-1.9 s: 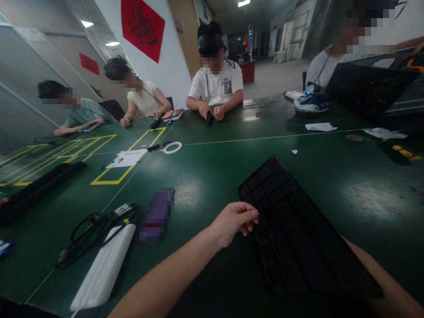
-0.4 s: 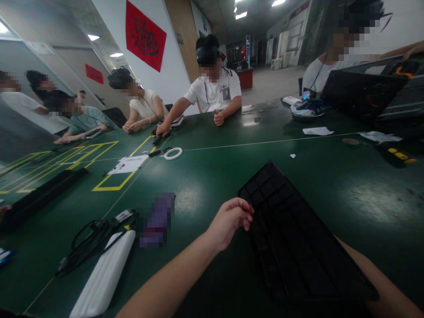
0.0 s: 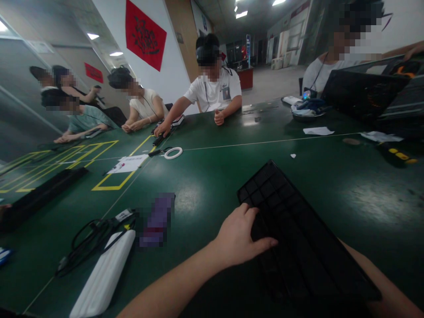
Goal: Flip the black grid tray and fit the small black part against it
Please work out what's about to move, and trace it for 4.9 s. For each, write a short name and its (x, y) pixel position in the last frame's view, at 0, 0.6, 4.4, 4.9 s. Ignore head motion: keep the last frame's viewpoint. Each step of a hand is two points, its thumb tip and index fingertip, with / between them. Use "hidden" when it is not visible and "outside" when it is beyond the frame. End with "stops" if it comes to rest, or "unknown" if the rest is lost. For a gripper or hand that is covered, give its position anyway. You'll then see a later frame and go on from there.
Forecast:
black grid tray: (300, 237) (223, 177) (298, 232) (298, 232)
left hand: (279, 249)/(263, 213) (219, 184)/(208, 178) (259, 219)/(256, 223) (261, 226)/(256, 213)

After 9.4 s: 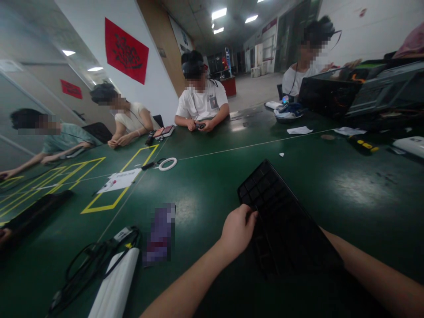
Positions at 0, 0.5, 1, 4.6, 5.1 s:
black grid tray: (285, 224) (283, 222) (254, 202) (298, 231) (298, 232)
left hand: (254, 213)/(254, 217) (259, 225)/(253, 211) (238, 204)/(231, 195) (264, 223)/(263, 226) (270, 231)/(261, 214)

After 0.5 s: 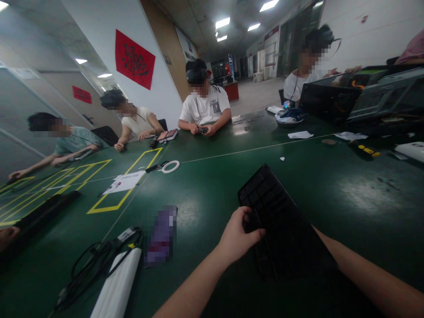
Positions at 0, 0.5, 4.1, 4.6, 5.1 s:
black grid tray: (282, 226) (255, 205) (297, 235) (297, 236) (272, 219)
left hand: (259, 229)/(253, 214) (238, 207)/(232, 198) (264, 226)/(262, 230) (269, 235)/(261, 217) (259, 232)/(246, 205)

